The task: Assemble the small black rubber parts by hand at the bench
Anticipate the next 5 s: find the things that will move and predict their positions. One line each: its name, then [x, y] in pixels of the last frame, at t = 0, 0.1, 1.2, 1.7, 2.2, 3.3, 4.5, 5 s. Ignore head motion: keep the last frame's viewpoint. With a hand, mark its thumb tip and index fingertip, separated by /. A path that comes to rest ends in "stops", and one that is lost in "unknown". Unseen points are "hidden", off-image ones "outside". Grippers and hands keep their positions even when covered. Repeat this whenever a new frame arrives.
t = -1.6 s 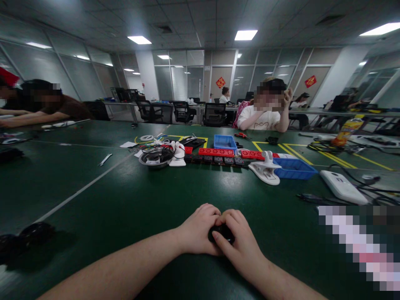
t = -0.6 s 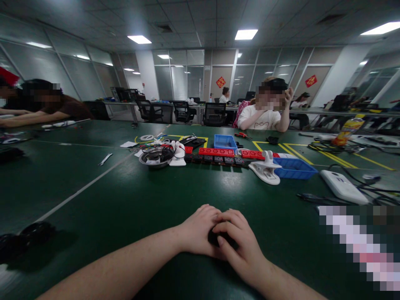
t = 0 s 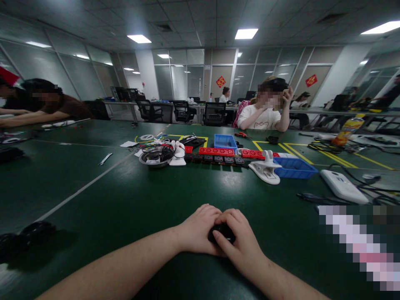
left hand: [224, 254]/[226, 225] [222, 254]/[225, 228] [224, 258]/[230, 223] [223, 253]/[222, 231] [222, 253]/[222, 234] [224, 255]/[225, 227] [226, 260]/[228, 223] [224, 258]/[223, 227]
right hand: [217, 230]/[217, 228] [218, 230]/[216, 229] [221, 228]/[218, 221] [219, 231]/[217, 230] [227, 240]/[217, 249] [217, 229]/[217, 230] [219, 236]/[213, 227] [214, 234]/[218, 229]

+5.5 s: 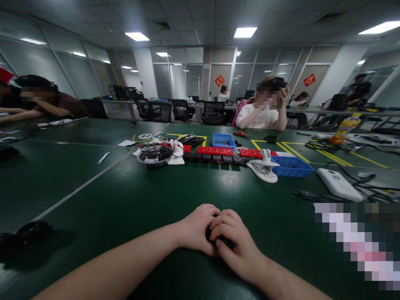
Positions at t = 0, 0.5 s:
black round rubber ring cap: [222, 238] [214, 233]
right hand: [220, 239]/[212, 245] [224, 245]/[213, 256]

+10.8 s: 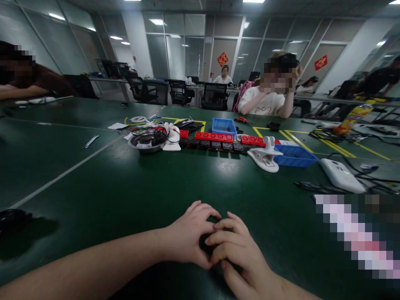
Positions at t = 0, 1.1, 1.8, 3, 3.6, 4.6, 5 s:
black round rubber base part: [204, 243] [209, 246] [203, 252] [204, 246] [209, 244] [203, 206] [206, 209]
black round rubber ring cap: [212, 242] [224, 245] [216, 252] [215, 248] [225, 248] [213, 209] [217, 209]
left hand: [213, 265]/[223, 241] [220, 267]/[214, 239] [215, 278]/[228, 240] [213, 272]/[227, 242] [219, 268]/[216, 234] [212, 222]/[218, 203] [218, 229]/[214, 199]
right hand: [228, 260]/[212, 266] [214, 248]/[217, 238] [229, 271]/[211, 270] [234, 270]/[210, 272] [211, 255]/[221, 238] [220, 208]/[205, 203] [211, 211]/[216, 193]

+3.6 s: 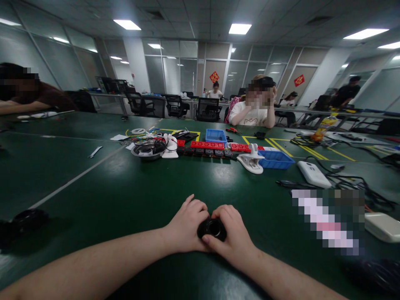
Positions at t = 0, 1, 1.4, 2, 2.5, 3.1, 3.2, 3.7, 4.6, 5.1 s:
black round rubber base part: [203, 231] [198, 202] [200, 203] [200, 205] [200, 207] [200, 204] [201, 204] [200, 208] stops
black round rubber ring cap: [215, 229] [206, 202] [209, 201] [208, 204] [209, 207] [210, 201] [211, 202] [210, 206] stops
left hand: [212, 248]/[209, 223] [206, 215]/[211, 199] [211, 219]/[207, 195] [208, 215]/[209, 201] [209, 217]/[210, 199] [209, 213]/[203, 202] [209, 213]/[205, 202] [210, 220]/[211, 201] [207, 216]/[210, 203] [209, 218]/[211, 200]
right hand: [205, 235]/[213, 222] [212, 201]/[199, 198] [204, 203]/[208, 189] [210, 206]/[202, 198] [204, 212]/[201, 199] [207, 203]/[208, 198] [208, 204]/[206, 197] [205, 209]/[203, 196] [211, 208]/[200, 201] [204, 213]/[202, 198]

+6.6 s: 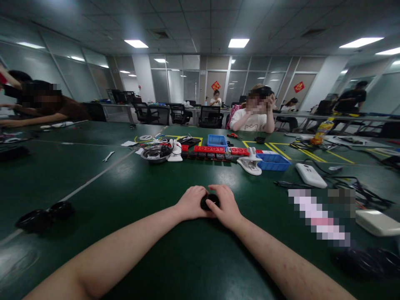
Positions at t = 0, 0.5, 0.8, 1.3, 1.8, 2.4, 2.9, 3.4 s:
black round rubber base part: [204, 204] [205, 202] [200, 203] [203, 205] [203, 204] [200, 203] [203, 202] [203, 194]
black round rubber ring cap: [212, 200] [213, 199] [211, 202] [212, 201] [212, 200] [209, 201] [216, 193] [219, 192]
left hand: [214, 215]/[209, 199] [212, 211]/[208, 201] [208, 212]/[210, 201] [211, 217]/[210, 197] [211, 212]/[208, 200] [206, 213]/[212, 201] [209, 212]/[210, 201] [208, 201]/[206, 190]
right hand: [208, 201]/[208, 189] [205, 202]/[208, 197] [211, 205]/[202, 199] [208, 203]/[206, 190] [206, 203]/[208, 196] [207, 208]/[201, 191] [210, 196]/[212, 187] [216, 193]/[218, 193]

